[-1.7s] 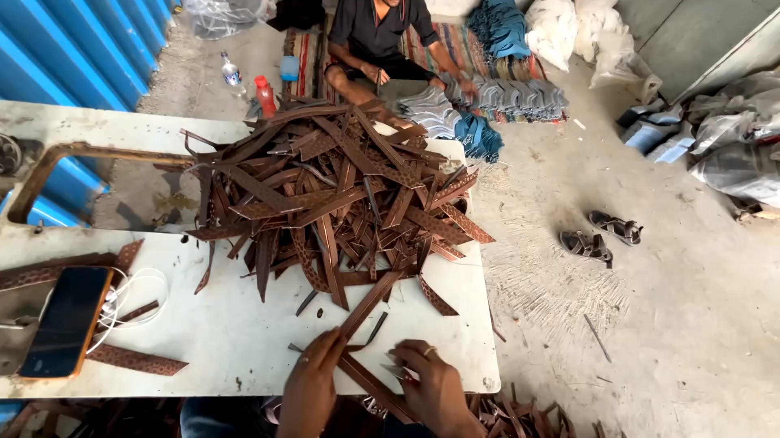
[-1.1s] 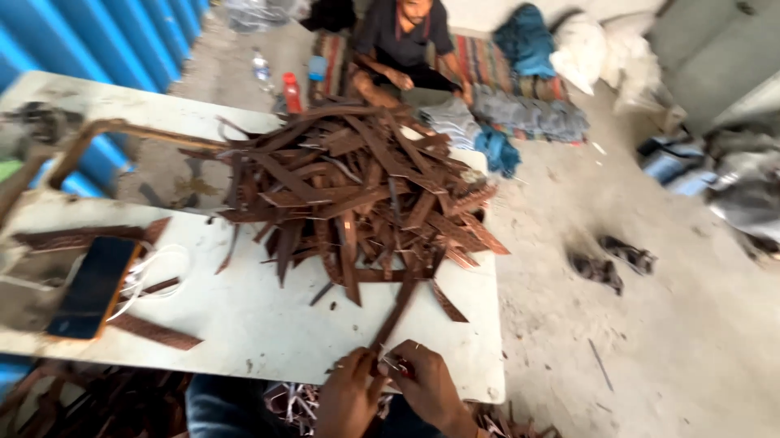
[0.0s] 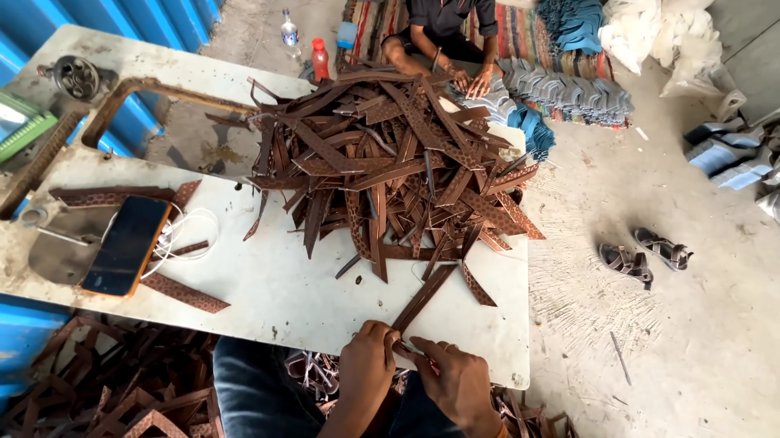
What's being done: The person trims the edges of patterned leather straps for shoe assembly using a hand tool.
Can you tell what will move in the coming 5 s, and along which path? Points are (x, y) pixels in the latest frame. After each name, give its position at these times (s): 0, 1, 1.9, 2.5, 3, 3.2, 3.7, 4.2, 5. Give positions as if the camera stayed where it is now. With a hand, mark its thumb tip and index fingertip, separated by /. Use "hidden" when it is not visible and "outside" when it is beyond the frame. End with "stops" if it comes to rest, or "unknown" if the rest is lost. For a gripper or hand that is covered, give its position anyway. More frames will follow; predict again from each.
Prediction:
red-handled metal thread snips: (412, 354) (412, 348) (401, 346) (406, 346) (406, 344) (406, 343) (406, 341) (397, 346) (399, 343)
left hand: (392, 332)/(389, 338) (389, 336)/(388, 340) (377, 334)/(379, 333) (378, 331)/(380, 334) (371, 334)/(374, 330) (378, 339)/(376, 335) (364, 326)/(371, 331) (359, 323)/(368, 330) (355, 321)/(365, 331)
right hand: (419, 358)/(416, 341) (416, 352)/(413, 337) (413, 350)/(406, 337) (403, 349)/(406, 339) (402, 350)/(411, 337) (405, 351)/(411, 337) (401, 347)/(411, 336) (392, 351)/(400, 340) (393, 351)/(405, 336)

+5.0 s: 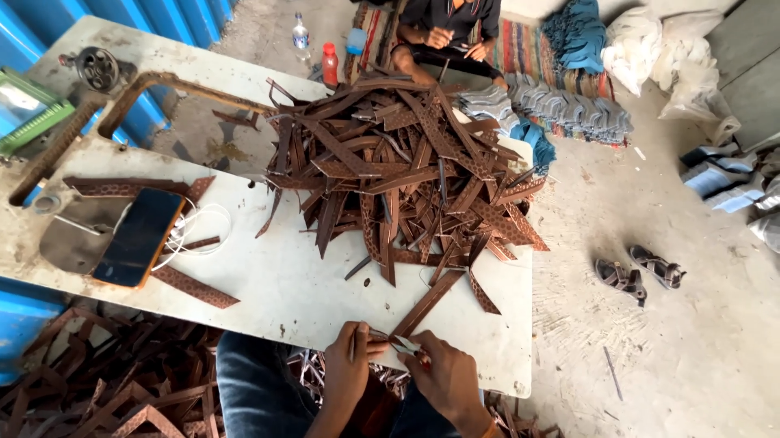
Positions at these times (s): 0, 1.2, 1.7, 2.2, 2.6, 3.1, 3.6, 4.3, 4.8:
red-handled metal thread snips: (408, 347) (484, 206) (456, 142) (452, 335) (459, 361) (478, 364) (443, 370) (449, 357) (433, 347)
brown V-shaped leather strap: (439, 125) (439, 125) (447, 120) (389, 273) (318, 307) (453, 351) (417, 330) (411, 323) (410, 327)
left hand: (365, 323)/(373, 334) (356, 364)/(355, 358) unknown
right hand: (403, 354)/(415, 339) (470, 215)/(472, 214) (442, 152)/(453, 143) (434, 340)/(428, 331) (441, 358)/(436, 349) (460, 363)/(449, 358) (421, 368)/(412, 366) (445, 362)/(448, 345) (418, 338)/(423, 340)

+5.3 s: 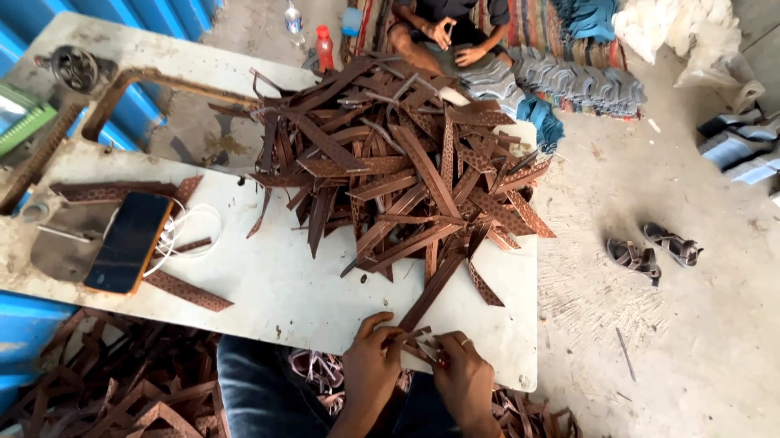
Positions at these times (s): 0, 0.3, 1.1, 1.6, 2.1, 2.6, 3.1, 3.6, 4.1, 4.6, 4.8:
red-handled metal thread snips: (433, 353) (440, 362) (421, 351) (418, 346) (423, 349) (421, 350) (421, 346) (426, 350) (425, 346) stops
left hand: (402, 338)/(400, 332) (397, 333)/(397, 333) (400, 334)/(398, 337) (403, 335)/(397, 334) (398, 329)/(395, 332) (401, 331)/(395, 335) (401, 340)/(397, 337) (398, 331)/(392, 332) (403, 359)/(399, 336) (392, 333)/(388, 334) (396, 336)/(391, 335)
right hand: (439, 359)/(438, 342) (424, 363)/(435, 335) (430, 359)/(431, 345) (423, 350)/(424, 341) (424, 353)/(429, 342) (425, 352)/(430, 340) (424, 350)/(428, 338) (425, 349)/(431, 338) (423, 348)/(425, 336) stops

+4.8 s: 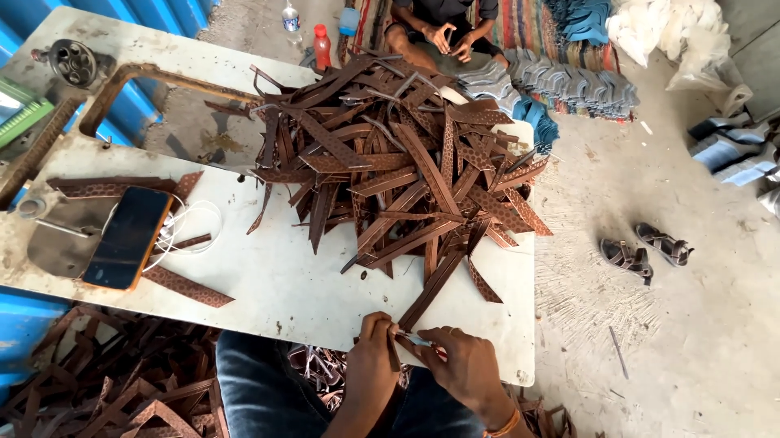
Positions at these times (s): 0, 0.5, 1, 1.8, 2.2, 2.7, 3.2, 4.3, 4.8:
red-handled metal thread snips: (418, 341) (423, 339) (415, 334) (413, 341) (409, 339) (411, 340) (401, 335) stops
left hand: (395, 331)/(390, 330) (384, 321)/(385, 326) (379, 321)/(383, 326) (386, 325)/(382, 327) (385, 323)/(381, 326) (374, 320)/(379, 324) (362, 320)/(368, 324) (352, 311)/(361, 318) (353, 312)/(362, 318)
right hand: (420, 347)/(421, 333) (422, 343)/(426, 332) (416, 340)/(418, 330) (414, 347)/(416, 334) (411, 347)/(413, 334) (411, 346)/(417, 333) (405, 342)/(407, 333) (402, 344)/(405, 328) (395, 342)/(404, 332)

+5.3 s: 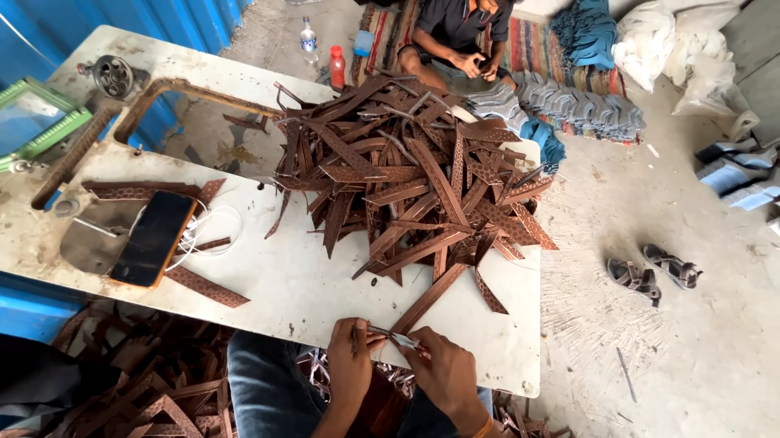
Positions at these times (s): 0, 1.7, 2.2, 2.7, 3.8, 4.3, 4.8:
red-handled metal thread snips: (408, 342) hidden (458, 251) (480, 352) hidden hidden hidden
brown V-shaped leather strap: (452, 236) (452, 236) (452, 236) (449, 328) hidden hidden (403, 330)

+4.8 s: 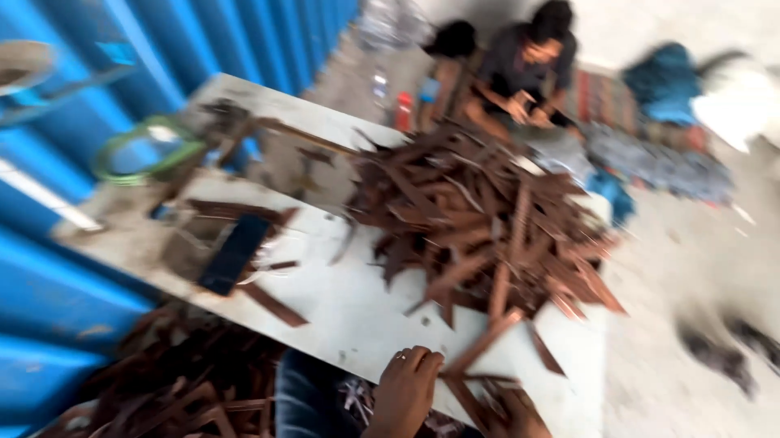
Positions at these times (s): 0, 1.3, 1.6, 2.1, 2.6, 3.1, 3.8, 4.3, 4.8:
red-handled metal thread snips: hidden (481, 394) (475, 387) (472, 379) (477, 381) (474, 380) stops
brown V-shaped leather strap: (456, 369) (482, 356) (482, 357) (482, 352) (478, 356) (470, 352) (466, 357) (471, 356) (464, 358)
left hand: (437, 370)/(438, 360) (465, 363)/(457, 368) (466, 363)/(455, 370) (464, 366)/(460, 365) (459, 357)/(455, 361) (459, 379)/(456, 371) (444, 356)/(445, 368) (451, 363)/(444, 369) (438, 350)/(440, 364)

